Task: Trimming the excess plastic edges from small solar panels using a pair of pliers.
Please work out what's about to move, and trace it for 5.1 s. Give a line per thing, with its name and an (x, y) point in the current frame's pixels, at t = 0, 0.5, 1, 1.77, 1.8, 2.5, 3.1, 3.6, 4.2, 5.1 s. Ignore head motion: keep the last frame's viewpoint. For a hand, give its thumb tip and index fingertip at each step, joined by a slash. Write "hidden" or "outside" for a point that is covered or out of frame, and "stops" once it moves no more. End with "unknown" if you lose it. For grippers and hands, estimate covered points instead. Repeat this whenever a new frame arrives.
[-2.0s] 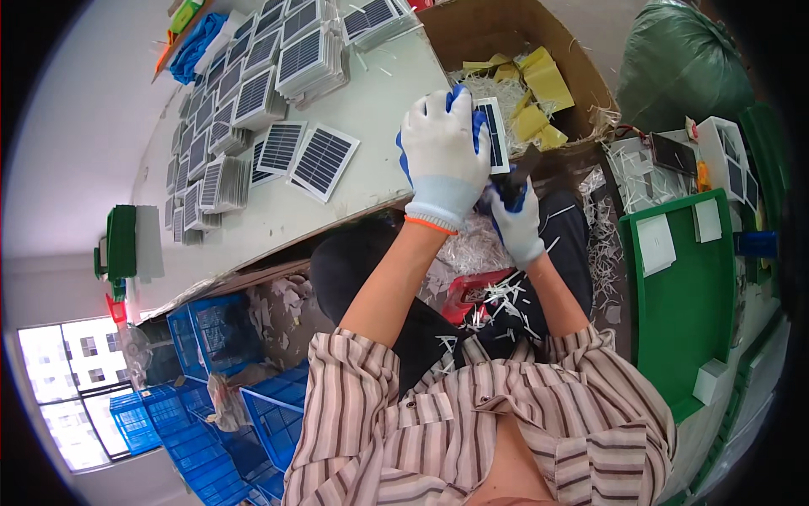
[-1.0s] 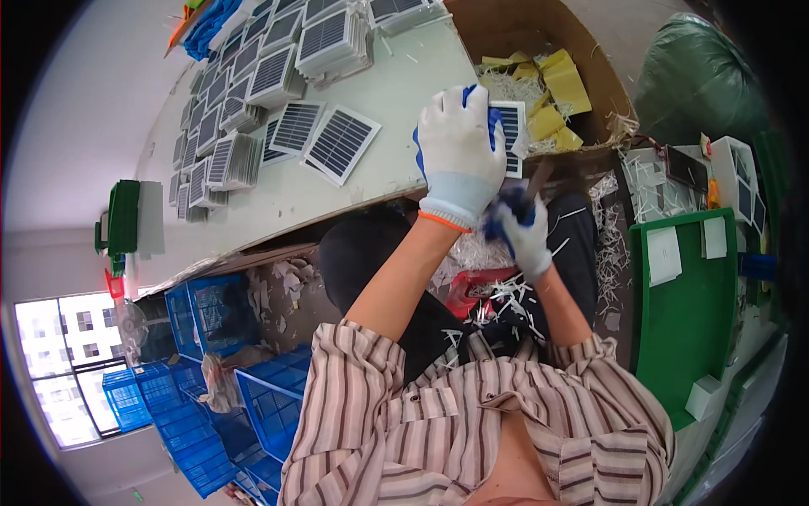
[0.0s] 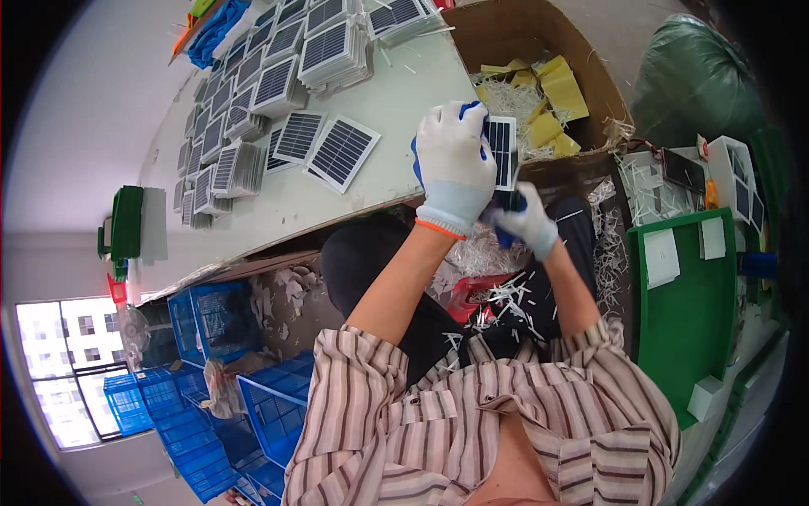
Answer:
trimming knife: (509, 196) (513, 191) (517, 185) (524, 149) (526, 151) (684, 237) (524, 149) (537, 155) (534, 175) (475, 255)
small solar panel: (498, 153) (497, 142) (501, 147) (499, 148) (499, 151) (663, 259) stops
small solar panel: (343, 152) (343, 152) (343, 152) (343, 152) (343, 152) (424, 142) (502, 150) stops
left hand: (481, 140)/(480, 112) (489, 138)/(488, 109) (486, 138)/(488, 112) (482, 143)/(481, 102) (479, 143)/(473, 99) (410, 134)/(420, 101) (481, 142)/(489, 111) (484, 147)/(483, 115) (489, 147)/(488, 110) (486, 140)/(484, 117)
right hand: (488, 214)/(484, 203) (483, 136)/(492, 122) (496, 193)/(496, 186) (510, 148)/(519, 118) (517, 153)/(523, 126) (674, 256)/(681, 258) (495, 185)/(493, 173) (493, 175)/(499, 151) (496, 176)/(506, 156) (478, 245)/(474, 231)

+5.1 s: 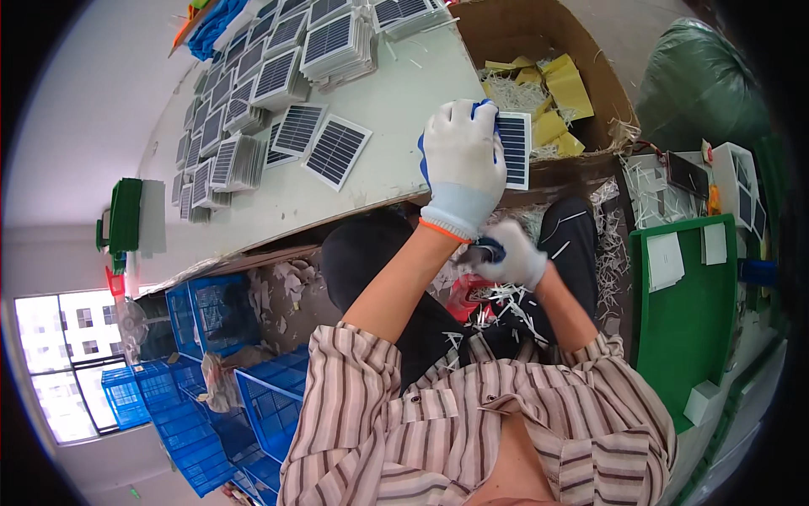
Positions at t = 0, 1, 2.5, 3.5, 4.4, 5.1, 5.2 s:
trimming knife: (478, 254) (528, 206) (543, 186) (548, 133) (684, 224) (514, 227) (545, 180)
small solar panel: (508, 151) (510, 157) (514, 151) (505, 148) (663, 258) stops
small solar panel: (336, 151) (336, 151) (336, 151) (336, 151) (434, 138) (513, 149) (511, 148)
left hand: (492, 139)/(491, 115) (490, 137)/(497, 112) (494, 142)/(493, 109) (497, 143)/(498, 108) (432, 144)/(430, 107) (493, 141)/(497, 107) (494, 144)/(492, 106)
right hand: (482, 244)/(478, 230) (486, 235)/(487, 227) (502, 201)/(508, 189) (514, 135)/(521, 113) (675, 238)/(684, 236) (498, 239)/(497, 220) (512, 194)/(517, 173)

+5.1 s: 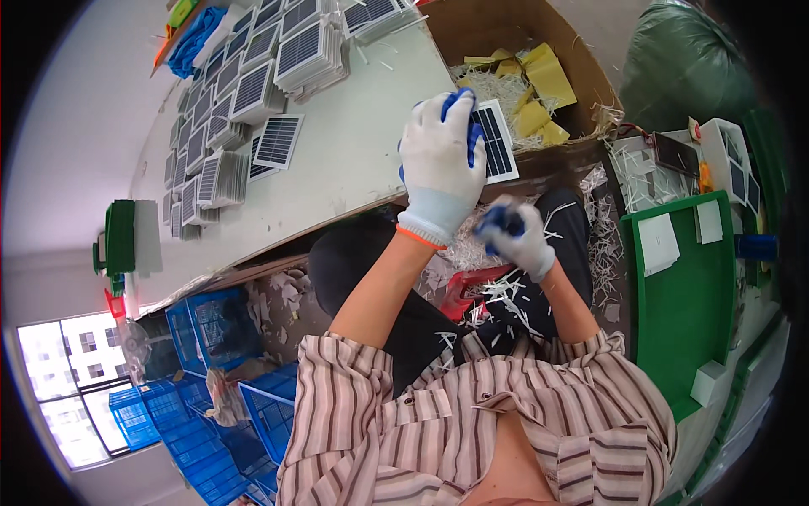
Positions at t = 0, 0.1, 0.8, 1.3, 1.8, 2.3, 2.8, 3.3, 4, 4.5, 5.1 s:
trimming knife: (501, 221) (528, 171) (508, 136) (513, 135) (511, 166) (489, 93) (511, 204) (519, 134) (510, 135) (521, 135) (494, 240)
small solar panel: (489, 143) (488, 142) (477, 146) (475, 143) (473, 142) (477, 152) (478, 154) (492, 141) (484, 149) (489, 144) (478, 149)
right hand: (485, 234)/(483, 216) (495, 188)/(500, 167) (481, 173)/(481, 165) (491, 165)/(491, 158) (480, 187)/(493, 161) (496, 131)/(476, 130) (480, 235)/(484, 225) (483, 146)/(474, 127) (485, 187)/(484, 183) (477, 156)/(484, 137) (492, 252)/(491, 237)

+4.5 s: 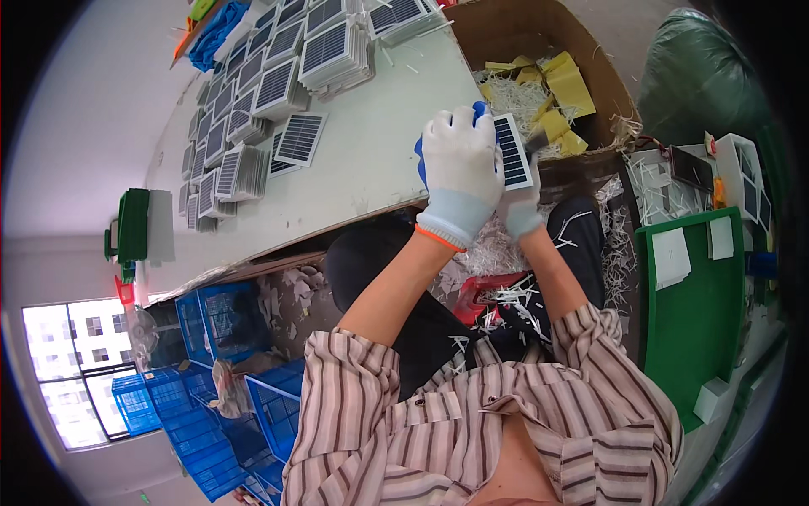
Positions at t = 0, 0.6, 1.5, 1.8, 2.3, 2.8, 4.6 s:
trimming knife: (537, 143) (508, 246) (557, 150) (657, 202) (703, 241) (655, 182) hidden
small solar panel: (507, 152) (497, 157) (498, 154) (622, 183) (676, 257) hidden (667, 255)
small solar panel: (300, 139) (300, 139) (300, 139) (317, 126) (354, 159) (425, 152) (502, 150)
left hand: (486, 149)/(484, 119) (485, 147)/(488, 115) (428, 125)/(413, 95) (319, 142)/(287, 137) (359, 175)/(335, 134) (438, 161)/(435, 128) (489, 136)/(488, 103)
right hand: (494, 162)/(501, 144) (505, 258)/(505, 243) (555, 164)/(550, 138) (638, 200)/(641, 186) (690, 258)/(695, 262) (644, 205)/(650, 204) (500, 134)/(489, 116)

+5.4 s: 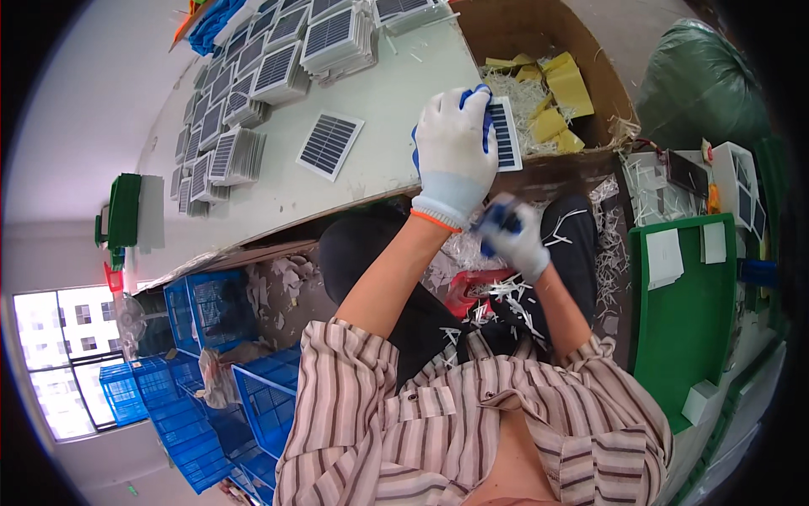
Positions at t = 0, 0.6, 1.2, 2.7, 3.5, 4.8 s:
trimming knife: (498, 218) (487, 233) (534, 179) (527, 141) hidden (489, 88)
small solar panel: (499, 135) (495, 137) (497, 134) (507, 143) (520, 149) (509, 137)
left hand: (485, 128)/(485, 99) (484, 132)/(482, 103) (492, 129)/(484, 98) (487, 127)/(493, 102) (505, 141)/(514, 108) (499, 133)/(499, 101)
right hand: (476, 229)/(479, 223) (477, 255)/(476, 237) (495, 207)/(500, 187) (495, 177)/(499, 171) (507, 119)/(487, 111) (490, 132)/(496, 123)

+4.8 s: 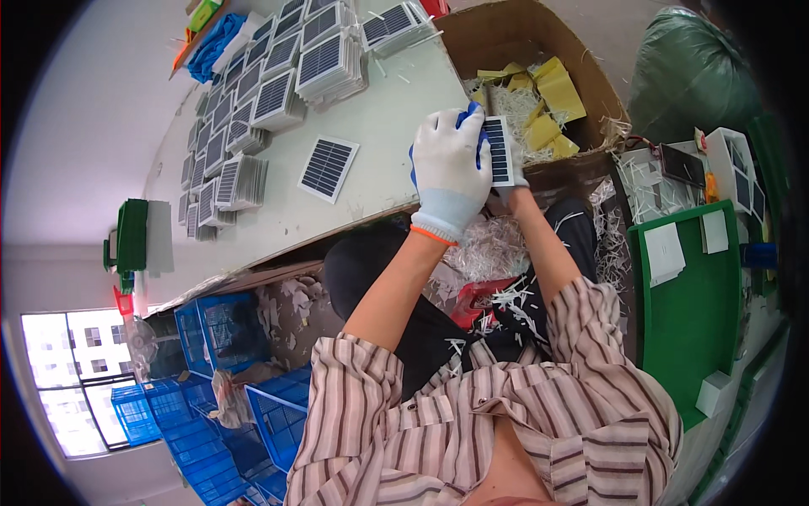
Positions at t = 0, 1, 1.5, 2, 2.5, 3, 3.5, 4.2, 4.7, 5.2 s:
trimming knife: (480, 99) (556, 166) (689, 188) (683, 217) (524, 149) (534, 168) (507, 103) (504, 222) (498, 91) (484, 247)
small solar panel: (494, 151) (496, 151) (652, 191) (664, 250) stops
small solar panel: (327, 168) (327, 168) (324, 161) (403, 156) (501, 157) (501, 155) (508, 163) (489, 158) (501, 162) (492, 154)
left hand: (489, 145)/(487, 113) (478, 139)/(480, 108) (329, 154)/(321, 131) (400, 159)/(393, 126) (483, 142)/(484, 117) (488, 144)/(483, 114) (494, 152)/(494, 117) (478, 142)/(478, 116) (498, 150)/(487, 114) (476, 146)/(474, 116)
right hand: (484, 143)/(490, 133) (517, 177)/(523, 157) (664, 210)/(669, 216) (672, 232)/(681, 228) (495, 178)/(496, 173) (488, 173)/(498, 158) (490, 138)/(485, 132) (469, 255)/(473, 236) (507, 131)/(485, 129) (483, 258)/(474, 243)

